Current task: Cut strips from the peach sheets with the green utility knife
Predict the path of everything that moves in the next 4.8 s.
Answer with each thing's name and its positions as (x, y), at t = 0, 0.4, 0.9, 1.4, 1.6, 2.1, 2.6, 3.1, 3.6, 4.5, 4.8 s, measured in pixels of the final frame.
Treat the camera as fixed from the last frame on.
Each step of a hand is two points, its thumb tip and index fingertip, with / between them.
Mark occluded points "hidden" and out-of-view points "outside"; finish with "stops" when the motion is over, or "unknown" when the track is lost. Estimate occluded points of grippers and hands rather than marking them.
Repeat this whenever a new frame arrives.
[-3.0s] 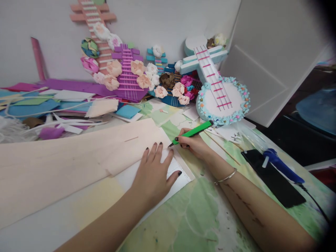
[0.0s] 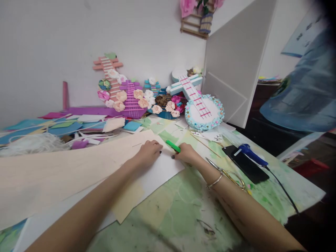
green utility knife: (174, 146) (175, 149) (165, 158) (165, 160) (165, 159) (168, 156) (175, 150) (196, 135) (186, 145) (178, 138) (181, 130)
long peach sheet: (68, 174) (69, 172) (79, 170) (84, 168) (84, 166) (85, 165) (84, 164) (86, 166) (57, 178) (69, 182) (69, 182)
white board: (147, 182) (150, 177) (147, 180) (147, 180) (148, 179) (147, 177) (148, 174) (147, 175) (147, 175) (121, 200) (115, 211)
small yellow paper piece: (128, 202) (128, 202) (128, 202) (128, 202) (128, 202) (128, 202) (128, 202) (128, 202) (128, 202) (126, 210) (128, 219)
left hand: (159, 151)/(163, 149) (167, 145)/(166, 137) (166, 146)/(168, 137) (167, 146)/(168, 137) (166, 146)/(168, 137) (166, 145)/(169, 138) (166, 145)/(168, 136) (163, 141)/(165, 134) (154, 133)/(153, 128) (136, 235)/(136, 188) (133, 233)/(134, 191)
right hand: (173, 158)/(177, 154) (174, 155)/(176, 156) (173, 162)/(173, 162) (172, 163)/(172, 163) (172, 163)/(172, 163) (175, 160)/(175, 161) (177, 155)/(179, 158) (194, 140)/(196, 140) (192, 150)/(190, 143) (180, 146)/(179, 134) (182, 139)/(180, 136)

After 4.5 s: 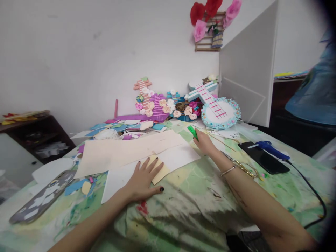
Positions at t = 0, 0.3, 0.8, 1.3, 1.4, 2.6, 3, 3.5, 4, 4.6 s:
green utility knife: (193, 132) (195, 125) (201, 140) (206, 140) (207, 140) (204, 147) (207, 146) (213, 147) (214, 160) (219, 145)
long peach sheet: (129, 151) (129, 151) (129, 152) (142, 152) (144, 151) (145, 155) (134, 155) stops
white board: (155, 165) (153, 167) (152, 167) (167, 177) (169, 178) (173, 178) stops
small yellow paper piece: (158, 170) (159, 174) (162, 189) stops
wooden toothpick: hidden hidden hidden hidden hidden hidden (157, 152) (162, 152) (162, 153) (170, 152)
left hand: (164, 189)/(163, 164) (162, 186)/(162, 165) (132, 165)/(120, 165) (139, 169)/(129, 157) (139, 170)/(129, 159) (148, 150)/(145, 150) (164, 148)/(163, 145) (168, 142)/(168, 140) (169, 143)/(168, 141) (180, 143)/(179, 139)
right hand: (195, 138)/(194, 130) (196, 132)/(194, 131) (198, 132)/(197, 136) (200, 130)/(203, 133) (202, 130)/(204, 133) (203, 138)/(205, 133) (206, 139)/(209, 134) (208, 136)/(209, 140) (216, 147)/(219, 142) (233, 145)/(238, 146)

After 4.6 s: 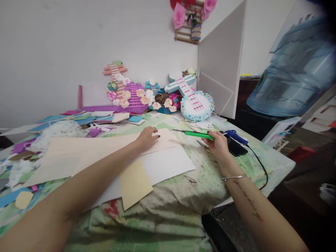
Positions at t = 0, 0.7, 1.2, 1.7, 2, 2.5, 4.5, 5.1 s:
green utility knife: (195, 134) (192, 144) (194, 141) (195, 141) (195, 141) (195, 141) (190, 146) (191, 146)
wooden toothpick: (148, 145) (157, 144) (158, 138) (158, 132) (158, 134) hidden hidden (156, 140)
right hand: (208, 134)/(212, 134) (202, 145)/(200, 144) (204, 142)/(203, 142) (204, 142)/(203, 142) (204, 143)/(202, 143) (205, 143)/(203, 143) (201, 146)/(197, 143) (197, 148)/(196, 143)

